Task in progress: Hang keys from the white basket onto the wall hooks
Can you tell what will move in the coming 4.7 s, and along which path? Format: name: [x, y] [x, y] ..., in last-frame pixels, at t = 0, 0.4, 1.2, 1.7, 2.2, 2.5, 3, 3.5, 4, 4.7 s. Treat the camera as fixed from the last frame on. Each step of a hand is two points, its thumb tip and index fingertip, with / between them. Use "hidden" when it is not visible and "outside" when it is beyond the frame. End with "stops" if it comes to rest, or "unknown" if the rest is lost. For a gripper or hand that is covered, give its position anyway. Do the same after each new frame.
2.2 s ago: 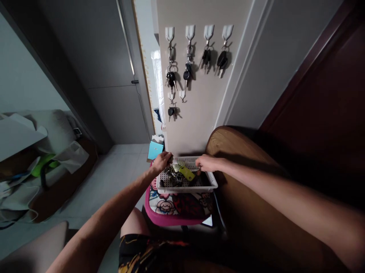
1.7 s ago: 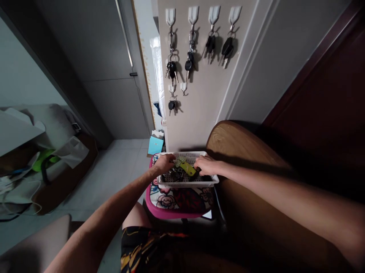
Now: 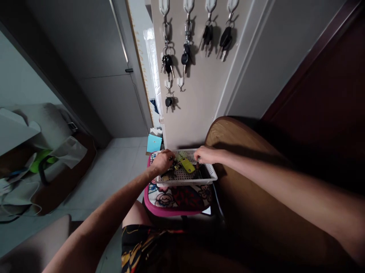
black car fob with leather strap: hidden hidden hidden hidden [193, 173] [193, 173] [191, 168] [189, 162] [187, 156] [177, 132]
keychain with yellow-green tag: [187, 165] [187, 165] [187, 165] [186, 161] [194, 154] [191, 159] [188, 159] [192, 159] stops
dark key bunch with metal rings: [173, 165] [175, 165] [172, 169] [173, 166] [169, 159] [171, 163] [175, 165] [172, 167] [170, 169] [170, 169]
left hand: [171, 161]/[175, 159] [172, 166]/[177, 162] [168, 168]/[171, 162] [169, 163]/[172, 160] [166, 152]/[166, 149] [164, 158]/[168, 154] [172, 163]/[176, 157] [176, 166]/[181, 162] [188, 158]/[189, 154] [182, 126]/[182, 129]
right hand: [201, 163]/[196, 163] [200, 166]/[197, 165] [195, 173]/[194, 168] [188, 167]/[188, 161] [200, 159]/[193, 154] [197, 162]/[189, 157] [198, 169]/[195, 169] [204, 177]/[195, 172] [187, 136]/[187, 140] [180, 110]/[179, 113]

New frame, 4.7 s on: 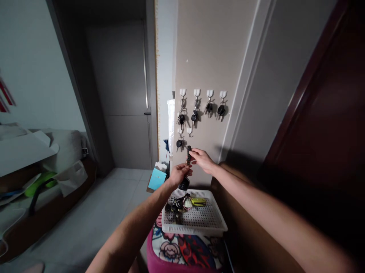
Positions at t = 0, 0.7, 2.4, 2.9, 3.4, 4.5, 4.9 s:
key bunch with silver clip and large ring: [182, 117] [182, 117] [182, 117] [182, 117] [182, 117] [183, 115] [191, 80]
round black key on metal clip: [195, 114] [195, 114] [195, 114] [195, 114] [195, 114] [196, 110] [198, 83]
black car fob with leather strap: [186, 171] [188, 156] [190, 153] stops
left hand: [191, 166]/[191, 169] [189, 159]/[189, 156] [180, 193]/[184, 190] [179, 192]/[183, 189] [179, 192]/[183, 189] [187, 119]/[184, 120] [191, 81]/[193, 82]
right hand: [190, 153]/[189, 155] [188, 143]/[186, 143] [207, 182]/[209, 186] [210, 187]/[207, 187] unknown

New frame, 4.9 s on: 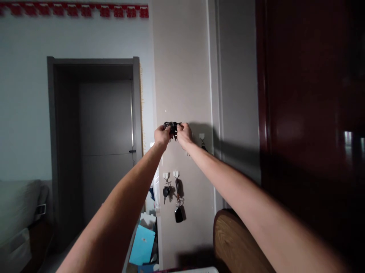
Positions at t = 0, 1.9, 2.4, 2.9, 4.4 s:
left hand: [170, 128]/[172, 129] outside outside outside outside
right hand: [178, 125]/[177, 125] [191, 266]/[188, 268] [203, 149]/[205, 147] unknown

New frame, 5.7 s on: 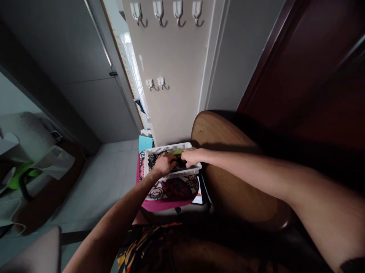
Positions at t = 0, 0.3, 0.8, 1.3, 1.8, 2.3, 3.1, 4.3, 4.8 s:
left hand: [175, 162]/[178, 160] [173, 165]/[177, 166] [169, 162]/[174, 160] [170, 155]/[172, 151] [174, 160]/[178, 158] [177, 154]/[178, 151] [174, 161]/[177, 158] [166, 137]/[168, 138] [167, 132]/[166, 134]
right hand: [188, 169]/[186, 163] [190, 172]/[189, 167] [186, 158]/[181, 153] [186, 152]/[183, 151] [188, 165]/[187, 161] [178, 148]/[176, 149] [185, 151]/[185, 152] [173, 146]/[170, 145] [170, 136]/[167, 135]

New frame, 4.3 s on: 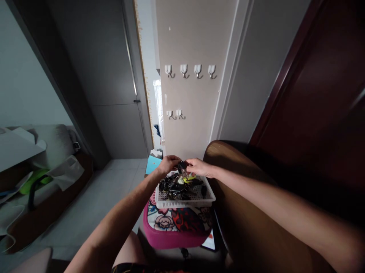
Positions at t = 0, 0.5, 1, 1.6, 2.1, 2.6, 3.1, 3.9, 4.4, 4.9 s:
small bunch of black-headed keys: [181, 166] [180, 161] [172, 138] [169, 83] [170, 87] stops
left hand: [180, 162]/[182, 162] [181, 157]/[180, 159] [175, 130]/[173, 134] [165, 98]/[164, 94] [165, 113]/[165, 110] [182, 179]/[184, 176] [177, 185]/[180, 183] [176, 186]/[179, 183] [186, 199]/[188, 194] [175, 172]/[175, 174]
right hand: [186, 171]/[182, 170] [184, 161]/[181, 160] [177, 132]/[176, 135] [171, 77]/[170, 79] [176, 83]/[175, 85] [193, 172]/[191, 173] [198, 195]/[196, 192] [186, 183]/[184, 182] [193, 179]/[192, 181] [186, 185]/[182, 180]

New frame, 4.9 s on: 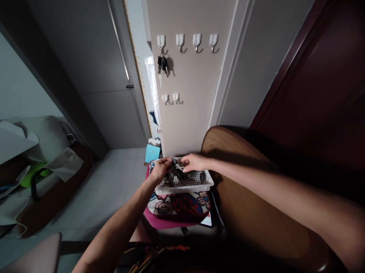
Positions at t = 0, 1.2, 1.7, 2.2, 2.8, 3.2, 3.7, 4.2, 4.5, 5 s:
key bunch with silver clip and large ring: [176, 165] [179, 159] [181, 152] [182, 144] [181, 148] [179, 146] [187, 150] [186, 135] [184, 85] [183, 78]
left hand: [173, 160]/[173, 161] [175, 163]/[178, 156] [183, 158]/[182, 152] [172, 148]/[170, 143] [180, 145]/[178, 148] [179, 144]/[177, 146] [189, 144]/[189, 147] [187, 124]/[189, 127] [186, 113]/[185, 113] [178, 114]/[177, 113]
right hand: [184, 173]/[180, 167] [180, 156]/[183, 161] [182, 149]/[184, 154] [186, 138]/[184, 142] [183, 147]/[182, 145] [185, 145]/[184, 136] [187, 135]/[188, 132] [185, 120]/[184, 122] [180, 65]/[182, 70] [181, 63]/[181, 67]

